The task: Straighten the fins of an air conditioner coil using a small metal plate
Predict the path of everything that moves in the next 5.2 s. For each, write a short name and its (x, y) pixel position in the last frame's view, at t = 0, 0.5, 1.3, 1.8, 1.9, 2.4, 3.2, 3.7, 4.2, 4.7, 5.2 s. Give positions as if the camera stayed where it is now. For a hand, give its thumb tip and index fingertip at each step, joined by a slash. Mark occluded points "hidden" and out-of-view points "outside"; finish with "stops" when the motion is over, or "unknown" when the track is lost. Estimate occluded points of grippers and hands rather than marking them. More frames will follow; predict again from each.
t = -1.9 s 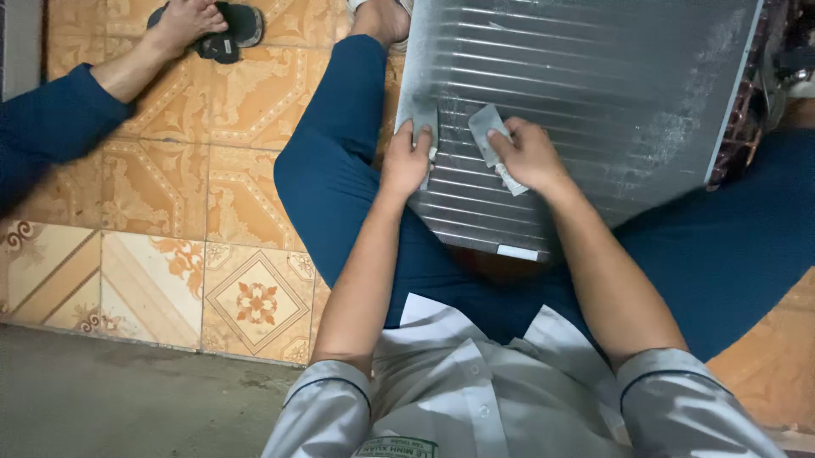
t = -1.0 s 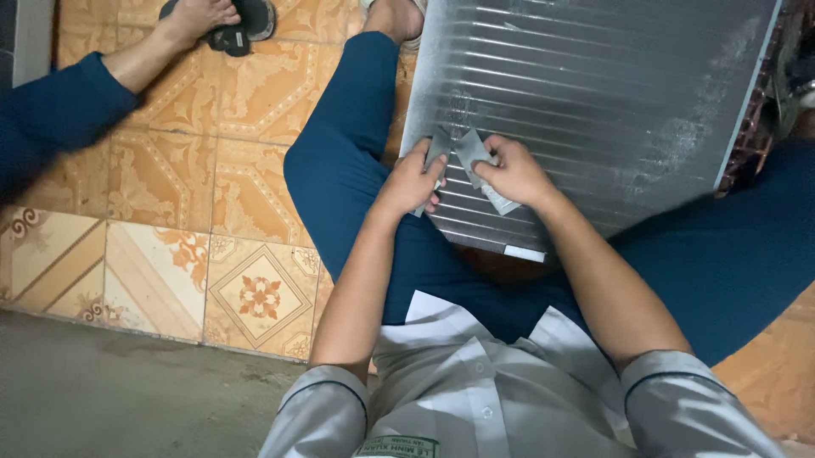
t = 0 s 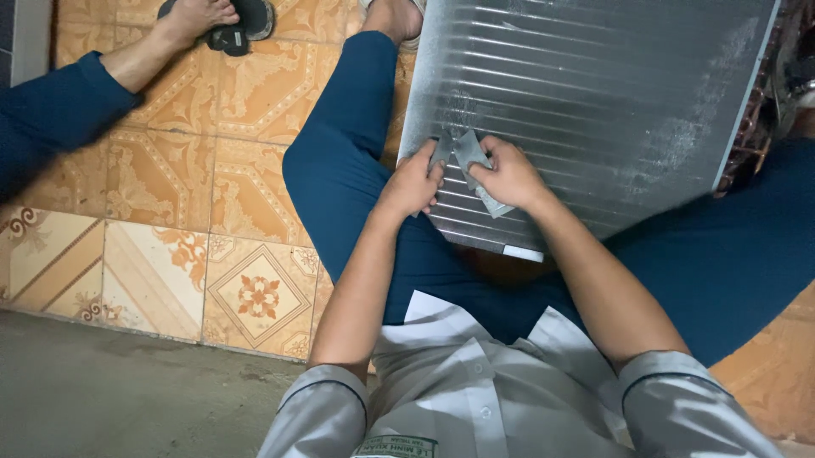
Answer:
right hand: (471, 171)/(479, 162) (469, 172)/(478, 165) (484, 161)/(489, 150) (474, 171)/(482, 159) (473, 171)/(480, 160) (476, 172)/(482, 165) (476, 171)/(479, 165) (475, 172)/(480, 164) (473, 169)/(480, 163) (473, 171)/(481, 164) (468, 175)/(473, 163)

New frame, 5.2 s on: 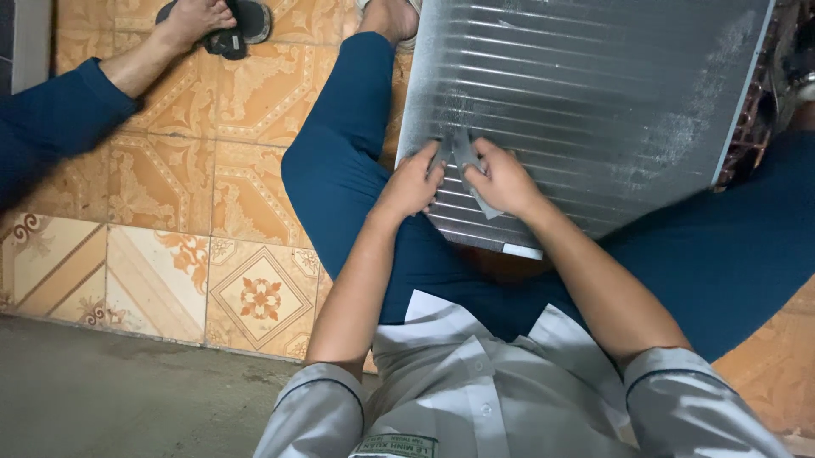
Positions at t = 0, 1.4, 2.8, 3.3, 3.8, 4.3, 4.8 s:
small gray metal plate: (441, 154) (440, 153) (445, 129) (447, 130) (448, 128) (447, 128) (438, 121)
small gray metal plate: (471, 165) (485, 163) (483, 137) (483, 138) (480, 138) (479, 137) (482, 126)
left hand: (446, 172)/(447, 155) (441, 167)/(440, 153) (445, 141)/(448, 133) (441, 139)/(445, 130) (443, 138)/(447, 131) (448, 139)/(449, 131) (438, 129)/(443, 122)
right hand: (466, 174)/(471, 162) (477, 167)/(482, 159) (479, 141)/(481, 129) (479, 142)/(478, 132) (477, 142)/(476, 136) (474, 140)/(475, 137) (479, 129)/(476, 119)

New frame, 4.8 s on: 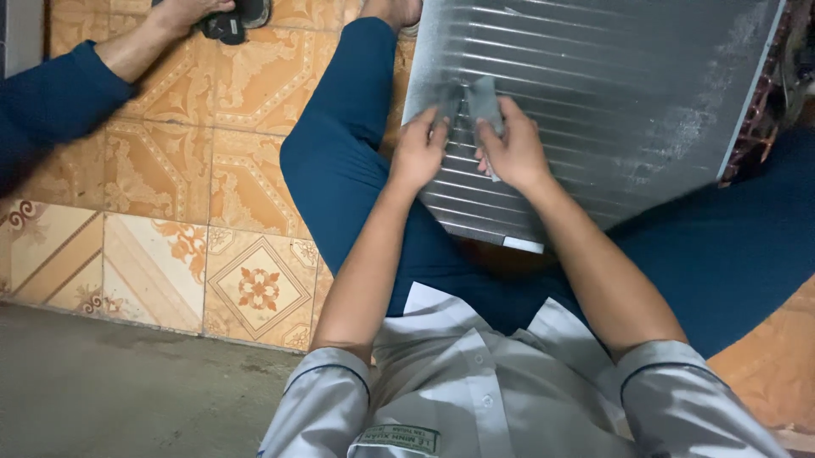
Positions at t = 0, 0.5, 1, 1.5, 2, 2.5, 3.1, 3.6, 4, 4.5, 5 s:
small gray metal plate: (486, 120) (487, 130) (487, 132) (482, 131) (479, 131) (496, 127) (483, 141) (484, 140) stops
left hand: (441, 122)/(446, 115) (451, 135)/(454, 131) (451, 134)/(456, 127) (452, 133)/(455, 132) (452, 132)/(453, 130) (433, 122)/(438, 123) (442, 141)/(446, 136) (443, 140)/(447, 132) (445, 134)/(445, 130) stops
right hand: (483, 122)/(480, 112) (485, 134)/(484, 122) (484, 136)/(482, 127) (481, 135)/(478, 130) (476, 139)/(475, 134) (493, 128)/(493, 117) (481, 141)/(480, 137) (481, 141)/(481, 139) (484, 132)/(483, 129) stops

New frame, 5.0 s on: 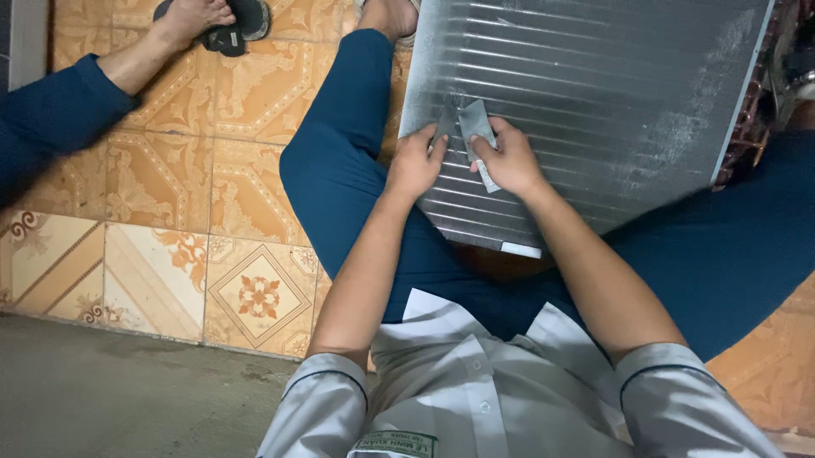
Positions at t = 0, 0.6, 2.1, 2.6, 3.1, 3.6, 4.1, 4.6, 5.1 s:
left hand: (445, 139)/(444, 135) (444, 139)/(445, 132) (443, 135)/(444, 133) (445, 138)/(448, 131) (447, 138)/(445, 131) (434, 125)/(437, 115) (445, 137)/(447, 129) stops

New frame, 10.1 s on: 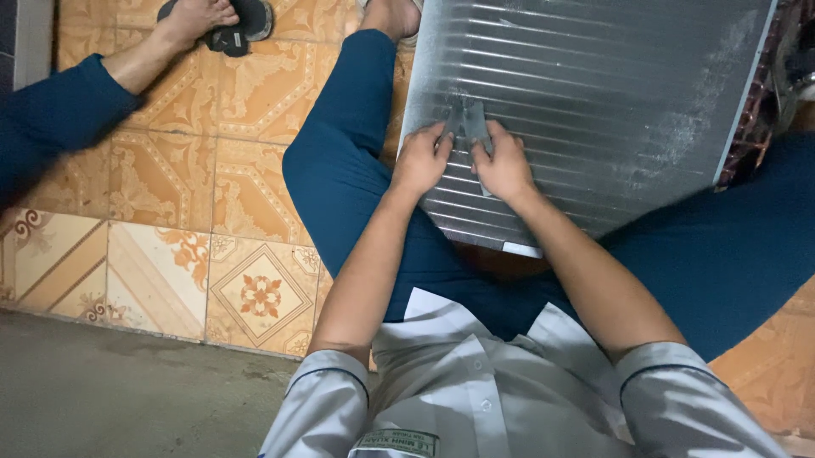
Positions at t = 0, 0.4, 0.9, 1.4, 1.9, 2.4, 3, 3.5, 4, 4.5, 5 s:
small gray metal plate: (451, 126) (447, 120) (437, 120) (444, 126) (446, 127) (447, 127) (445, 127) (447, 127) (427, 113) (439, 122) (442, 125)
left hand: (449, 136)/(450, 133) (445, 129)/(447, 124) (439, 130)/(436, 132) (445, 138)/(445, 135) (444, 137)/(448, 133) (443, 137)/(442, 129) (445, 138)/(447, 133) (446, 135)/(450, 134) (427, 121)/(430, 115) (439, 133)/(445, 131) (442, 136)/(448, 134)

